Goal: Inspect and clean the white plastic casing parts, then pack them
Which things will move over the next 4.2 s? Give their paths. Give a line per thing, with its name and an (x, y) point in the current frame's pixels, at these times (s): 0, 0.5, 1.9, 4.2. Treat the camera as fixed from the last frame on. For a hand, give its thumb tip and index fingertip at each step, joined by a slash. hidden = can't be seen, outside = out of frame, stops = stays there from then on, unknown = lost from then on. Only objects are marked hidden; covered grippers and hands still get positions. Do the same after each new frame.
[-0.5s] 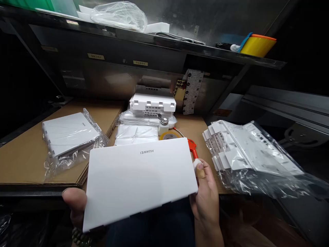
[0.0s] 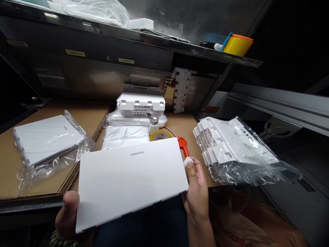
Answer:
white plastic casing panel: (132, 181) (132, 182) (115, 164) (126, 166)
small white wiping cloth: (188, 162) (197, 158) (156, 119) (160, 161)
left hand: (67, 181)/(95, 168) (113, 189)/(122, 185) (109, 179)/(109, 169) (79, 195)/(78, 150)
right hand: (190, 162)/(187, 160) (201, 157)/(195, 156) (156, 118)/(155, 120) (159, 164)/(157, 162)

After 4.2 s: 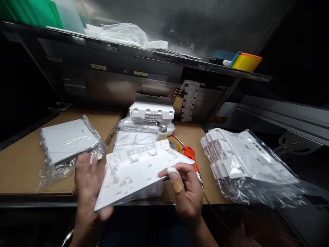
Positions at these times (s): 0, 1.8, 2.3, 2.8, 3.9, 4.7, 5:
white plastic casing panel: (140, 174) (121, 179) hidden hidden (143, 191) (117, 196) (115, 200)
small white wiping cloth: (172, 172) (181, 180) (190, 158) (192, 155) (193, 138) (192, 161) (188, 158)
left hand: (98, 200)/(97, 155) (89, 170)/(102, 164) unknown
right hand: (171, 175)/(169, 172) (188, 182)/(183, 177) (195, 163)/(193, 156) (194, 158)/(191, 153) (191, 140)/(191, 138) (192, 161)/(195, 159) (186, 160)/(185, 157)

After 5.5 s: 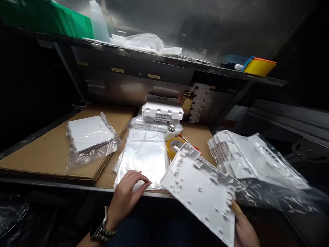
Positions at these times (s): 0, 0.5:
white plastic casing panel: (203, 192) (221, 194)
left hand: (148, 183)/(147, 181) (157, 179)/(159, 177)
right hand: (226, 197)/(216, 190) (260, 217)/(248, 204)

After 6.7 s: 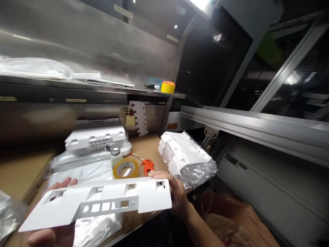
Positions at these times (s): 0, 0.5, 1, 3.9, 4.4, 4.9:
white plastic casing panel: (100, 200) (74, 236) (92, 230) outside outside outside
small white wiping cloth: hidden hidden hidden (118, 194) (91, 224) outside
right hand: (156, 193)/(155, 180) (135, 207)/(131, 195) (141, 207)/(140, 195) (118, 194)/(115, 192) (91, 226)/(83, 225) outside

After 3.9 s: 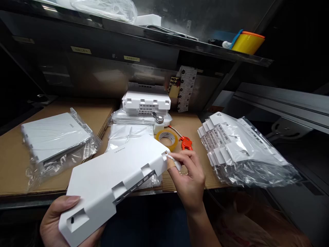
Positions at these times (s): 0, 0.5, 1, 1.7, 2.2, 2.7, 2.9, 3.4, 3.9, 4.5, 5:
white plastic casing panel: (117, 182) (121, 180) (120, 178) (124, 171) (129, 181) (134, 172) (140, 174) (149, 177) (153, 178) (113, 167) (118, 160)
small white wiping cloth: (172, 160) (150, 176) (135, 190) (171, 161) (185, 159) (194, 158) (205, 157) (197, 157) (202, 166) (160, 117) (130, 146)
left hand: (79, 202)/(83, 173) (83, 196)/(83, 170) (88, 191)/(88, 168) (75, 177)/(93, 162) (41, 203)/(94, 171) (117, 177)/(113, 170) (127, 184)/(126, 176) (131, 180)/(137, 181) (114, 165)/(127, 160) (79, 164)/(94, 151) (91, 154)/(111, 144)
right hand: (171, 160)/(169, 156) (149, 176)/(144, 173) (135, 189)/(130, 187) (169, 163)/(171, 157) (184, 158)/(179, 156) (196, 160)/(194, 156) (209, 158)/(205, 153) (201, 156)/(195, 153) (209, 163)/(202, 159) (162, 117)/(159, 118) (132, 147)/(132, 144)

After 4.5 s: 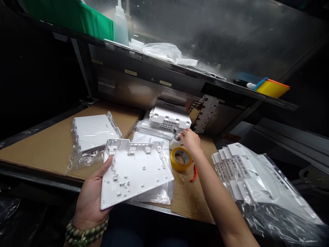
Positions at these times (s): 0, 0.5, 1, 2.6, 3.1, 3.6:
white plastic casing panel: (136, 172) (143, 166) (151, 171) (144, 193) (156, 201) (162, 200)
small white wiping cloth: (179, 135) (158, 157) (135, 206) (194, 163) (158, 160) (164, 158)
left hand: (113, 161)/(123, 153) (126, 156)/(139, 150) (133, 158)/(150, 149) (117, 176)/(134, 164) (157, 184)/(145, 161) (160, 180)/(149, 165)
right hand: (181, 135)/(178, 136) (161, 159)/(160, 155) (141, 212)/(137, 205) (202, 167)/(197, 161) (164, 167)/(158, 159) (170, 162)/(165, 155)

